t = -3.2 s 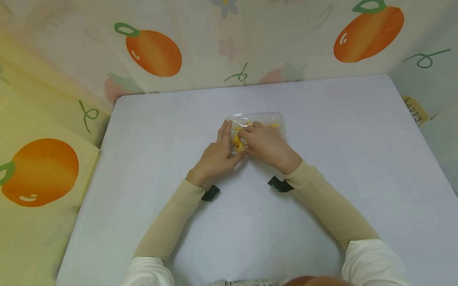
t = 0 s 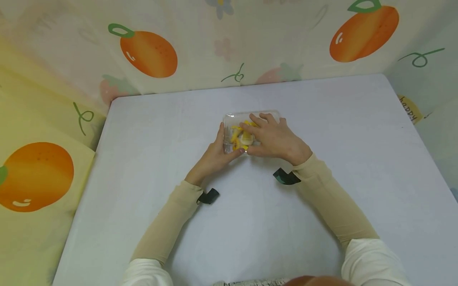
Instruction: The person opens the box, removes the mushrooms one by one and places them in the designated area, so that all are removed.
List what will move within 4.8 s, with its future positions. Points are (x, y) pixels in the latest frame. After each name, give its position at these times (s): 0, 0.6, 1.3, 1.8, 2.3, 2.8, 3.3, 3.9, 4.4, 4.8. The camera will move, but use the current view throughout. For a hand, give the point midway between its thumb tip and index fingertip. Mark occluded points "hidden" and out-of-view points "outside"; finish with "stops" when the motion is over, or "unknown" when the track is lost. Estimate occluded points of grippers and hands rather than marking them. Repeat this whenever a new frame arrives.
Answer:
clear plastic clamshell box: (252, 132) (252, 132) (252, 132) (252, 132) (252, 131) (252, 130) (252, 125) (252, 122) stops
right hand: (239, 137) (248, 135) (249, 134) (253, 127) (264, 115) (269, 103) (276, 93) (274, 96) stops

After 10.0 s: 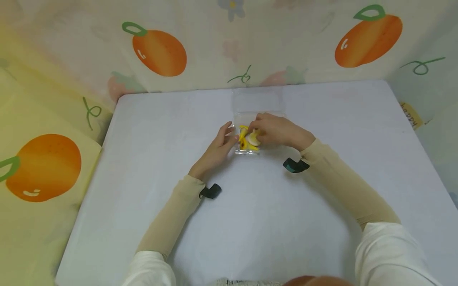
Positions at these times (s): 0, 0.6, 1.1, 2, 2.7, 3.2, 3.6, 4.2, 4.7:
yellow mushroom with cream underside: (255, 137) (256, 139) (257, 139) (258, 139) (258, 137) (257, 130) (260, 127) (266, 117) (273, 111)
left hand: (230, 129) (228, 132) (230, 136) stops
right hand: (250, 136) (253, 137) (257, 137) (257, 138) (258, 137) (257, 132) (259, 129) (267, 121) (272, 116)

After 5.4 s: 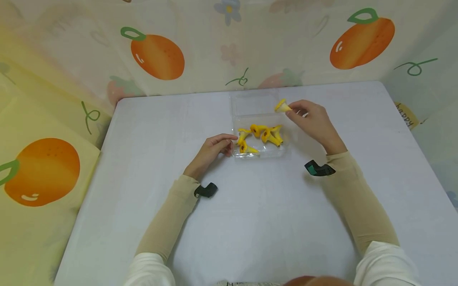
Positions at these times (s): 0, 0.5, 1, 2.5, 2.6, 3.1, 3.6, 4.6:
yellow mushroom with cream underside: (283, 107) (290, 104) (296, 103) (306, 104) (306, 105) (305, 107) (304, 110) (302, 114)
right hand: (283, 111) (289, 108) (295, 107) (303, 107) (303, 107) (302, 110) (301, 113) (300, 117)

